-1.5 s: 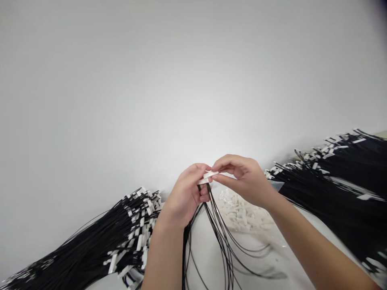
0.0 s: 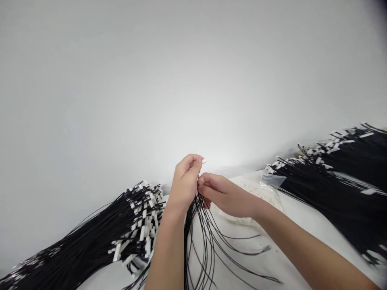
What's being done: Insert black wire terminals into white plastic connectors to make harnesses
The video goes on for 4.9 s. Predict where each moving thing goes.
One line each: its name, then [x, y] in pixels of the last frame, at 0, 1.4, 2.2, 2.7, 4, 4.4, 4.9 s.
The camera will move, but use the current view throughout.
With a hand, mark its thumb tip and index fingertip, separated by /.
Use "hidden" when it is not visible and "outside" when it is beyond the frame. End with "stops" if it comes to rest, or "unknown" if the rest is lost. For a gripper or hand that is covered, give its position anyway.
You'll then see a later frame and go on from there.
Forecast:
bunch of black wires with white connectors: [204, 222] [193, 222] [197, 222] [200, 223] [204, 221] [206, 219] [207, 218]
small white plastic connector: [203, 163] [187, 159] [196, 166] [204, 169] [195, 163] stops
left hand: [203, 159]/[205, 164] [190, 157]/[191, 162] [197, 162]/[197, 168] [204, 165]/[205, 169] [197, 157]/[197, 164] [195, 157]/[193, 161] [195, 157]/[194, 162]
right hand: [202, 187]/[205, 197] [212, 186]/[211, 185] [285, 119]/[275, 125] [221, 164]/[219, 168] [216, 172]/[214, 173] [206, 186]/[209, 193] [208, 180]/[212, 188]

